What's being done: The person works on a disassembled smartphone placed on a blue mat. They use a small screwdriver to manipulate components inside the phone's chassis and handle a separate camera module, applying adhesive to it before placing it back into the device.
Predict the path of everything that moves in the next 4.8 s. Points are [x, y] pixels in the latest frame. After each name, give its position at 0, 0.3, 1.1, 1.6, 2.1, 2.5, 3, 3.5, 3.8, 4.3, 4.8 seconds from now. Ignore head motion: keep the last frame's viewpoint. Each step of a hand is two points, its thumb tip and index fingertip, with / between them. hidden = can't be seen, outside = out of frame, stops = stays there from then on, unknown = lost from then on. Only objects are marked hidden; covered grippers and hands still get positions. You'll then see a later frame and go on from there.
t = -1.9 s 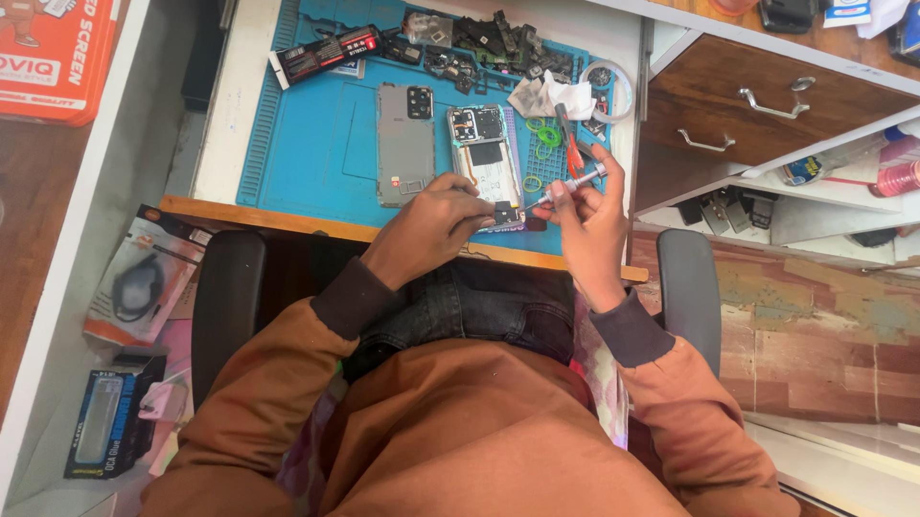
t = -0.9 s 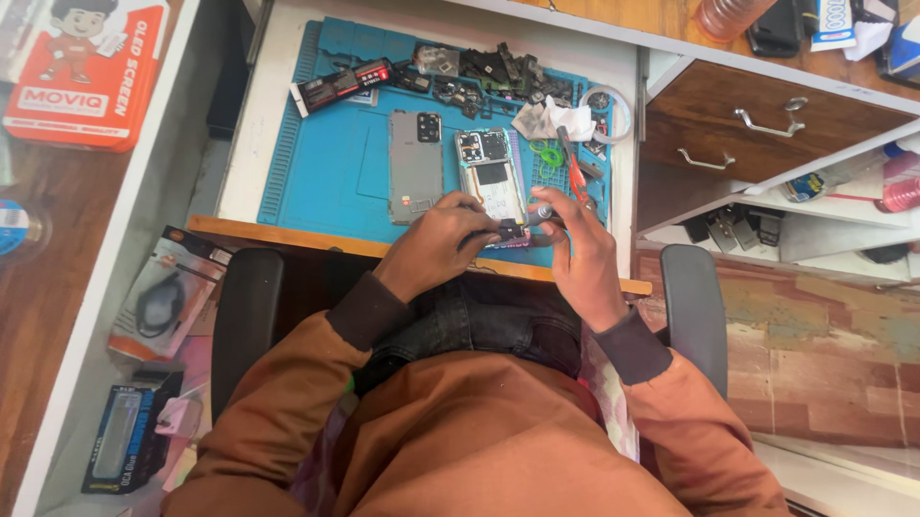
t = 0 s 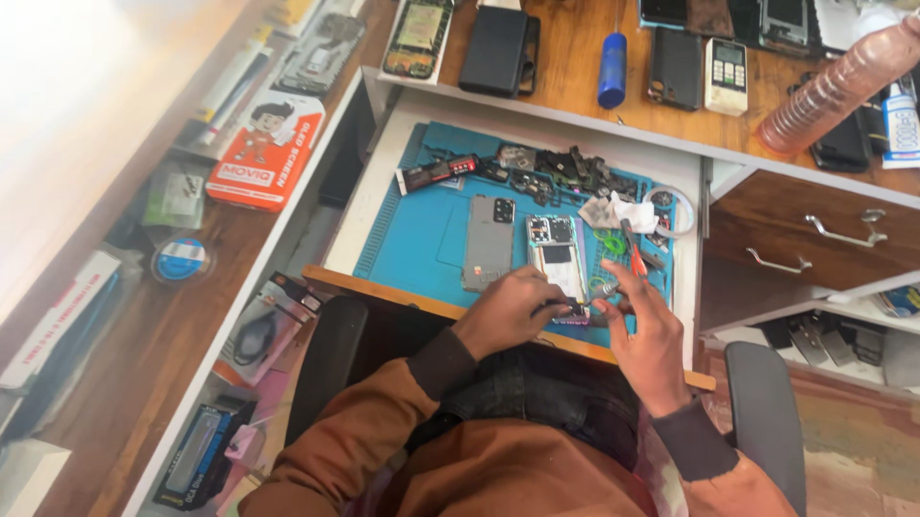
small silver screwdriver: [602, 292] [590, 297] [620, 285] [620, 286] [634, 295] [625, 298] [623, 299] [607, 302] [606, 300] [601, 295] [597, 296]
right hand: [602, 303]/[608, 261] [596, 306]/[593, 262] [606, 294]/[653, 250] [608, 294]/[653, 252] [620, 301]/[664, 259] [617, 304]/[654, 264] [617, 305]/[650, 263] [608, 310]/[613, 274] [600, 314]/[609, 274] [602, 308]/[601, 269] [600, 309]/[594, 270]

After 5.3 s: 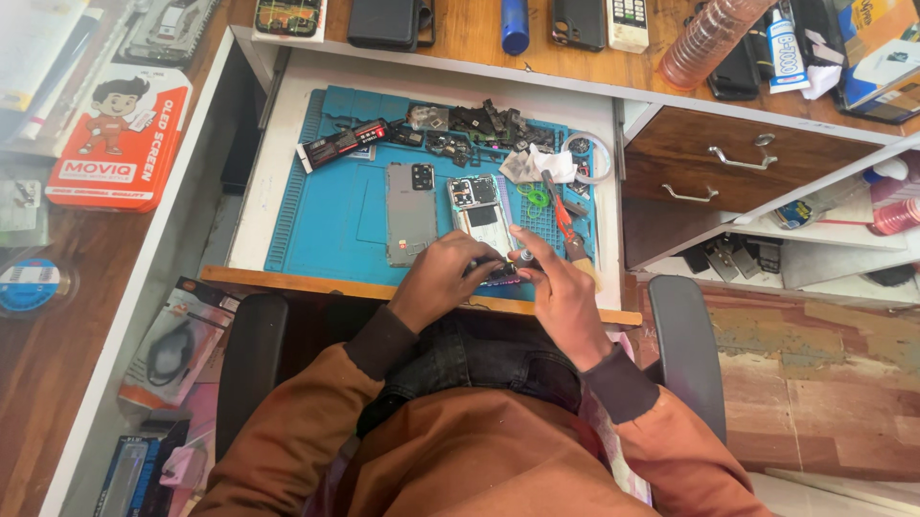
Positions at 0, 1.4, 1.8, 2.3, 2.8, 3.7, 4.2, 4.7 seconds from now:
small silver screwdriver: [520, 256] [542, 240] [544, 239] [543, 244] [531, 247] [526, 250] [545, 239] [547, 239]
right hand: [528, 267]/[519, 224] [529, 249]/[568, 200] [529, 250]/[571, 198] [528, 255]/[569, 202] [519, 259]/[549, 209] [524, 259]/[541, 210] [541, 247]/[569, 203] [542, 248]/[570, 206]

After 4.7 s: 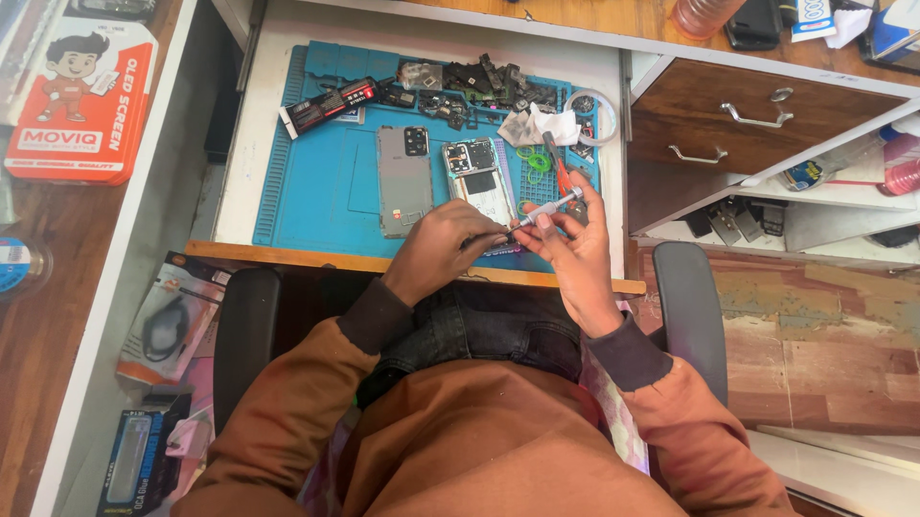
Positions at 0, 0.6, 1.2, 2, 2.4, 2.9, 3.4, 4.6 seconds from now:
small silver screwdriver: [548, 208] [551, 207] [553, 205] [554, 205] [554, 206] [551, 208] [537, 219] [520, 226]
left hand: [498, 241]/[500, 231] [499, 239]/[499, 229] [499, 239]/[502, 230] [498, 238]/[500, 227] [499, 239]/[502, 229] [498, 238]/[500, 227] [484, 215]/[490, 204] [490, 228]/[493, 215]
right hand: [542, 218]/[573, 173] [544, 216]/[577, 169] [546, 218]/[579, 172] [544, 218]/[586, 166] [543, 219]/[588, 167] [540, 221]/[584, 168] [535, 228]/[564, 177] [519, 240]/[522, 196]

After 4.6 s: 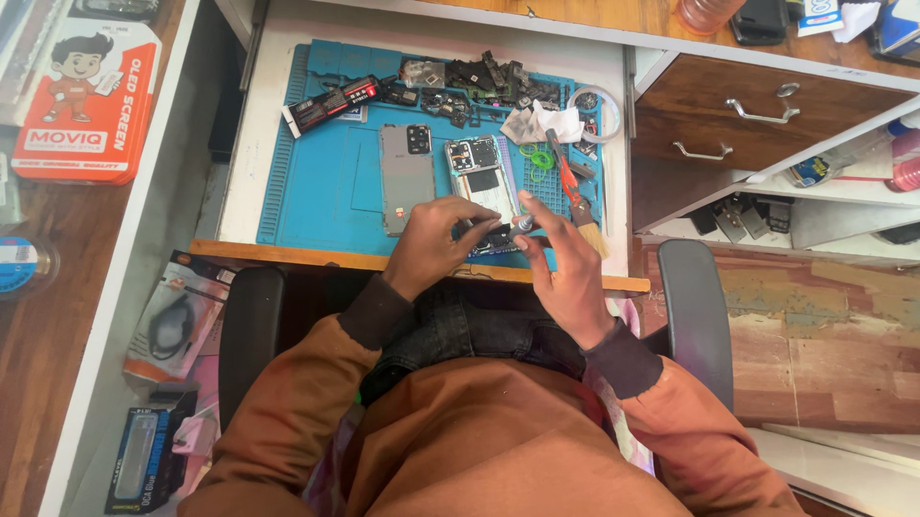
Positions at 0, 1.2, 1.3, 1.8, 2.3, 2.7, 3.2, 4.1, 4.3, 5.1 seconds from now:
small silver screwdriver: [523, 224] [516, 230] [515, 232] [513, 231] [540, 213] [531, 215] [533, 213] [527, 212] [527, 213] [503, 230]
left hand: [493, 226]/[495, 213] [487, 251]/[488, 241] [487, 250]/[487, 239] [488, 250]/[488, 240] [486, 249]/[489, 238] [485, 248]/[490, 236] [485, 248]/[487, 235] [473, 237]/[475, 225] [474, 239]/[472, 228] [370, 169]/[370, 160]
right hand: [522, 238]/[525, 193] [523, 240]/[514, 197] [514, 244]/[518, 195] [520, 241]/[517, 200] [529, 226]/[569, 169] [522, 228]/[562, 173] [523, 227]/[564, 171] [514, 222]/[547, 169] [513, 224]/[547, 170] [512, 238]/[498, 204]

